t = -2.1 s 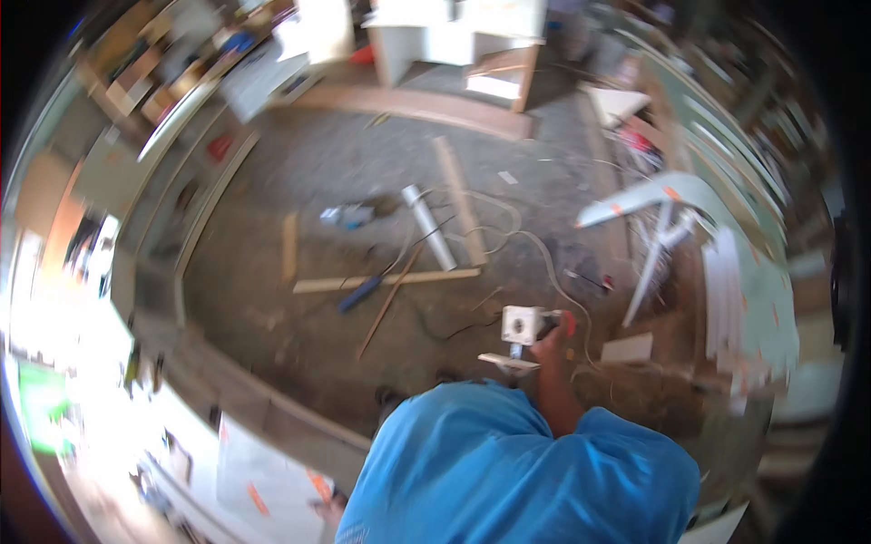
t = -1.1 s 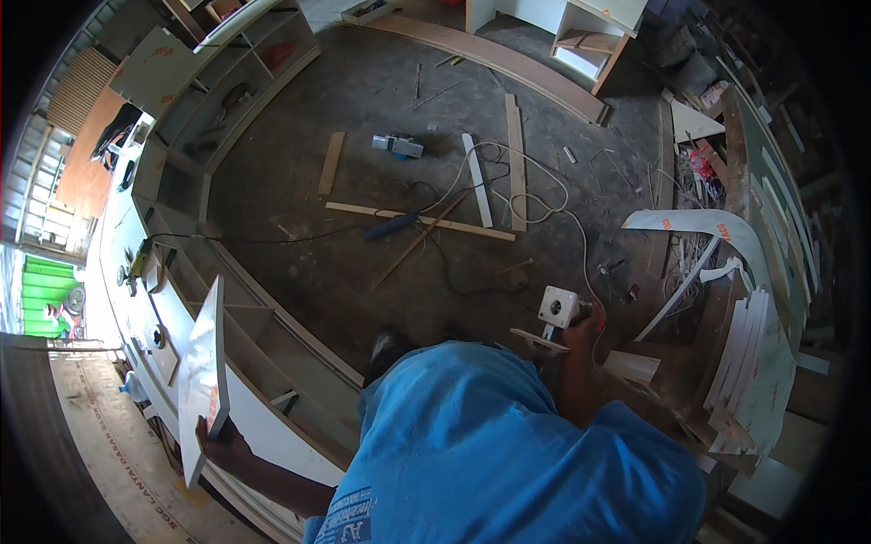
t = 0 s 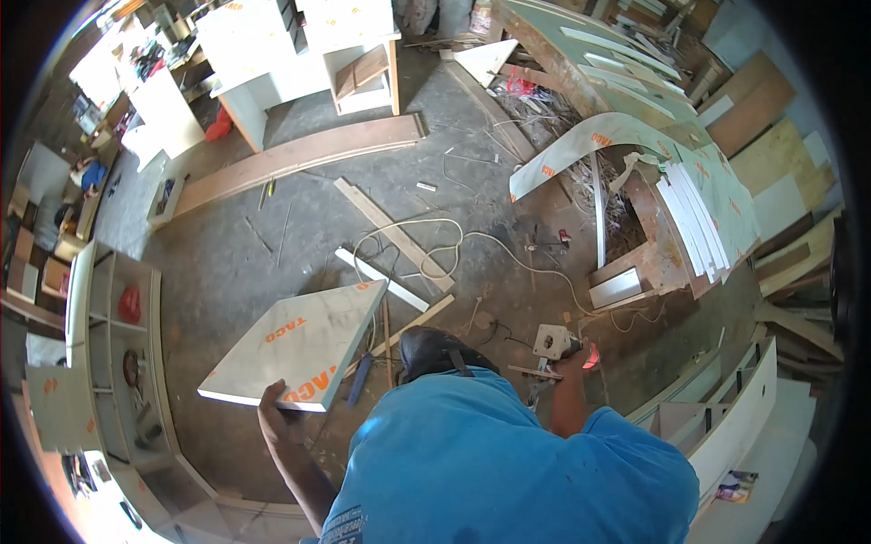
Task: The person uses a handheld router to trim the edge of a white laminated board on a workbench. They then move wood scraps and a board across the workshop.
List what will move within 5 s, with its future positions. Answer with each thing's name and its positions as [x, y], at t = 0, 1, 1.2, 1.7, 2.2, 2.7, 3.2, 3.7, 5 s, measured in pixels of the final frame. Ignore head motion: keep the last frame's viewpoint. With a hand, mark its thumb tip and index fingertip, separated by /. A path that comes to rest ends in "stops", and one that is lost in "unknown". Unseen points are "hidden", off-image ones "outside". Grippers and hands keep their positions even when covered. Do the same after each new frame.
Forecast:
white marble-pattern laminated board: [297, 347] [391, 79] [416, 45] [459, 6] outside [522, 9] [538, 26] [543, 34] [543, 34]
red handheld router with edge guide: [565, 350] [533, 221] [538, 186] [524, 168] [509, 139] [512, 110] [488, 80] [457, 42] [441, 32]
left hand: [278, 383]/[281, 376] [367, 112]/[369, 118] [392, 73]/[395, 80] [434, 20]/[437, 26] [468, 1]/[472, 5] [495, 11]/[501, 17] [510, 29]/[515, 36] [519, 34]/[522, 41] [532, 25]/[534, 26]
right hand: [585, 336]/[568, 331] [552, 215]/[541, 214] [555, 181]/[545, 179] [543, 169]/[534, 165] [524, 138]/[520, 140] [523, 110]/[520, 115] [498, 79]/[498, 85] [462, 36]/[462, 46] [442, 29]/[444, 37]

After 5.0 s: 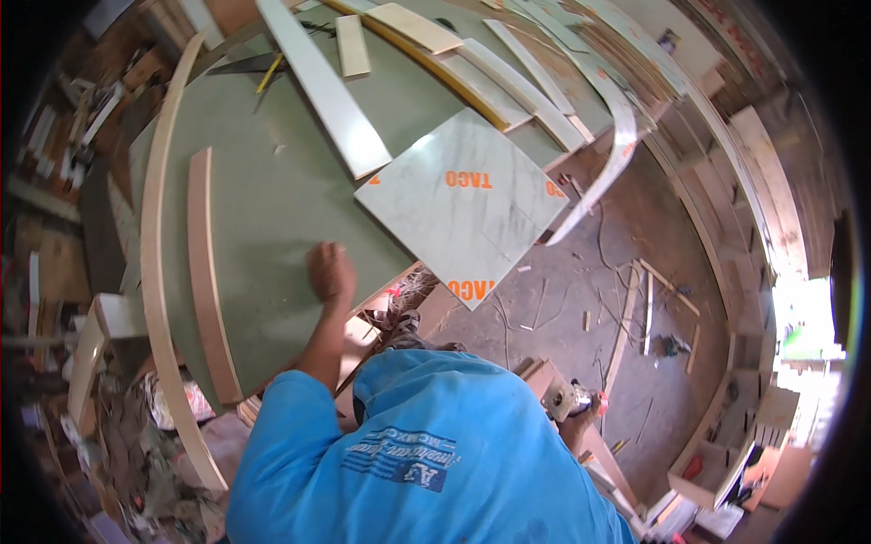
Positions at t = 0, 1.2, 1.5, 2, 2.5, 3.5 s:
red handheld router with edge guide: [577, 401] [586, 269] [563, 257] [548, 249] [541, 248] [541, 254]
left hand: [341, 253]/[337, 249] [436, 197]/[421, 187] [441, 201]/[424, 185] [442, 201]/[424, 187] [443, 204]/[425, 186] [497, 272]/[512, 230]
right hand: [599, 394]/[586, 387] [579, 262]/[590, 260] [552, 248]/[568, 244] [527, 242]/[554, 235] [524, 244]/[550, 235] [524, 245]/[557, 235]

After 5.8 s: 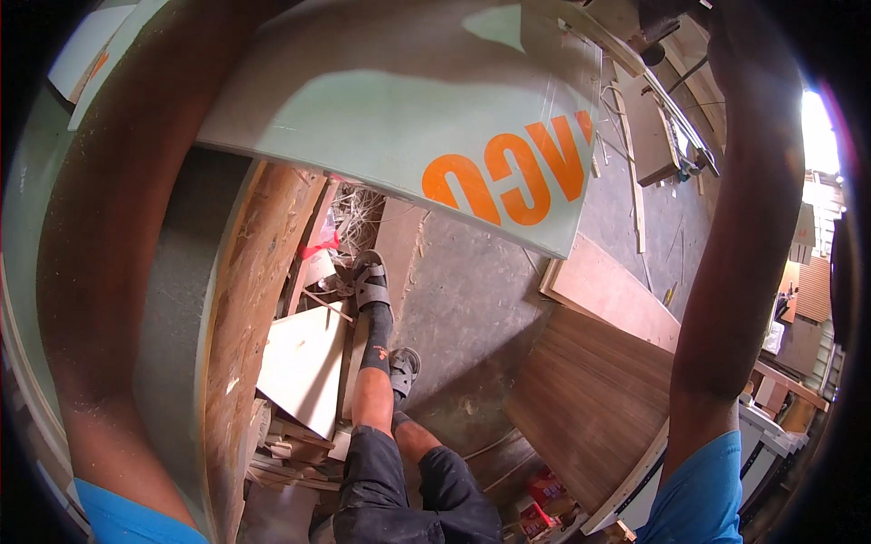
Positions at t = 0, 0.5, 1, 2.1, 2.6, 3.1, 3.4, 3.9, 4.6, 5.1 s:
red handheld router with edge guide: [653, 24] [632, 33] [675, 28] hidden hidden hidden outside outside outside hidden
left hand: [654, 15]/outside [614, 52]/[563, 1] [626, 106]/outside unknown

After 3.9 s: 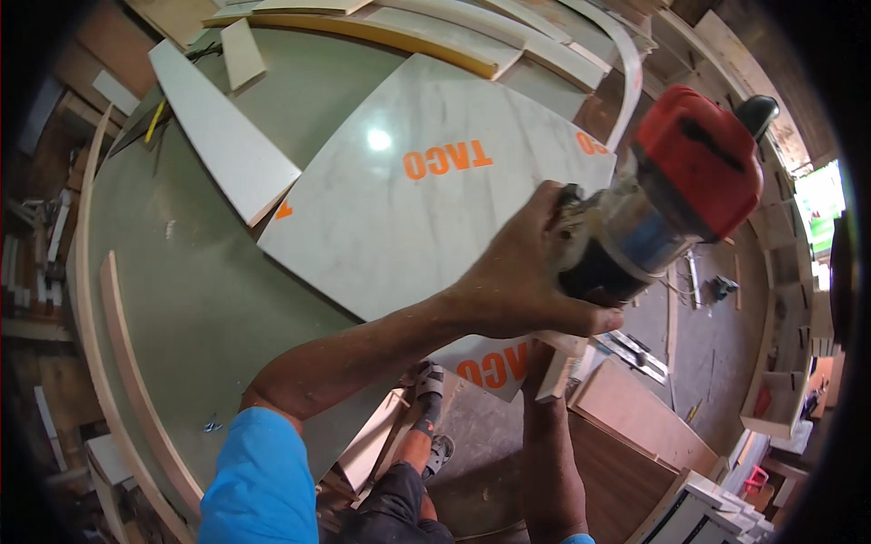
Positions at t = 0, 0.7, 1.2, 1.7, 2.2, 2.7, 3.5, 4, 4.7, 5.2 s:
red handheld router with edge guide: [646, 218] [629, 181] [601, 146] [587, 185] [572, 201] [565, 208] [519, 258] [543, 244] [522, 170] [499, 161]
left hand: [612, 324]/[581, 214] [589, 286]/[558, 175] [598, 231]/[582, 155] [524, 282]/[538, 194] [496, 309]/[523, 222] [493, 308]/[523, 226] [494, 308]/[526, 231] [509, 295]/[541, 221] [502, 282]/[521, 216] [484, 286]/[500, 231]
right hand: [550, 319]/[543, 298] [569, 314]/[561, 299] [669, 194]/[664, 158] [630, 114]/[632, 86] [613, 120]/[618, 91] [601, 135]/[616, 95] unknown

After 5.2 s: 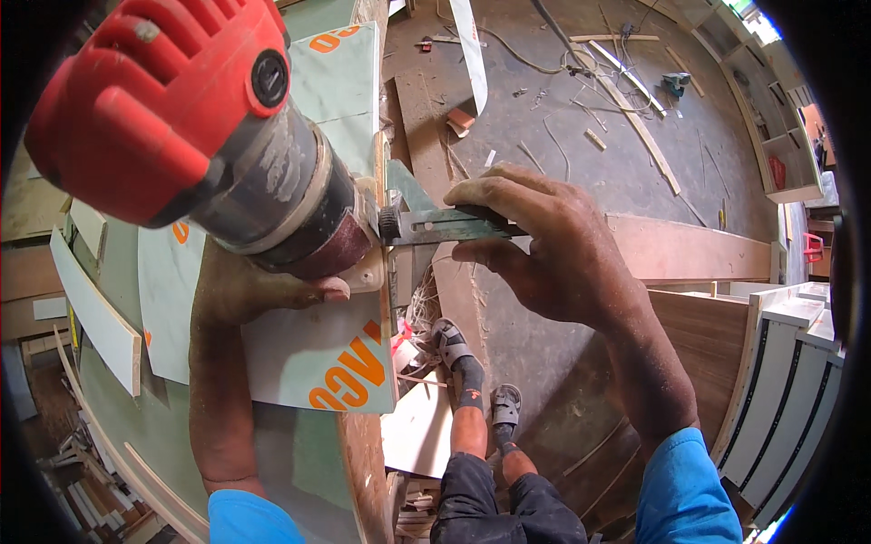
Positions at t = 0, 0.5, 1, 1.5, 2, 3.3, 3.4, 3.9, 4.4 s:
red handheld router with edge guide: [231, 163] [256, 157] [271, 150] [343, 103] [318, 138] [330, 131] [323, 131] [321, 134] [316, 143]
left hand: [336, 297]/[319, 217] [345, 295]/[324, 201] [341, 290]/[325, 186] [267, 303]/[324, 191] [345, 284]/[339, 180] [347, 283]/[329, 182] [346, 286]/[329, 184] [346, 290]/[322, 174] [345, 287]/[329, 187]
right hand: [472, 251]/[468, 204] [467, 250]/[465, 206] [468, 251]/[461, 205] [485, 240]/[473, 191] [511, 231]/[504, 169] [522, 240]/[496, 220] [523, 236]/[495, 224] [518, 234]/[490, 228] [507, 245]/[496, 217]

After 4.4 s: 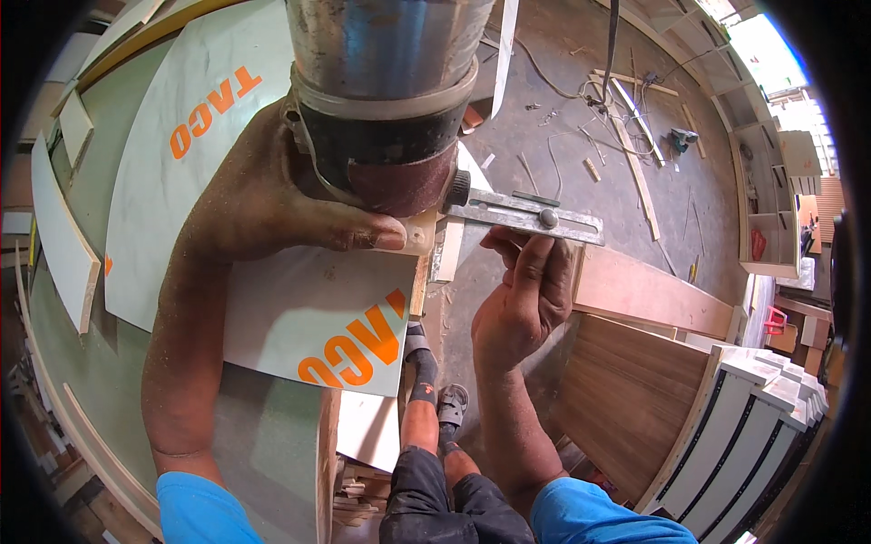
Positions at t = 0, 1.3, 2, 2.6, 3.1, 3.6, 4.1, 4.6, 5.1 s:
red handheld router with edge guide: [386, 82] [386, 81] [394, 112] [450, 104] [713, 124] [774, 305] [762, 335] [747, 329] [728, 311]
left hand: [391, 244]/[388, 132] [394, 254]/[387, 131] [373, 276]/[386, 141] [389, 242]/[406, 144] [170, 285]/[229, 197] [826, 266]/[799, 221] [787, 278]/[774, 274] [774, 266]/[758, 265] [506, 397]/[479, 399]
right hand: [541, 243]/[535, 214] [554, 237]/[527, 232] [553, 252]/[509, 262] [329, 164]/[432, 79] [708, 155]/[678, 124] [742, 340]/[724, 286] [756, 374]/[749, 322] [742, 372]/[732, 325] [739, 297]/[728, 293]

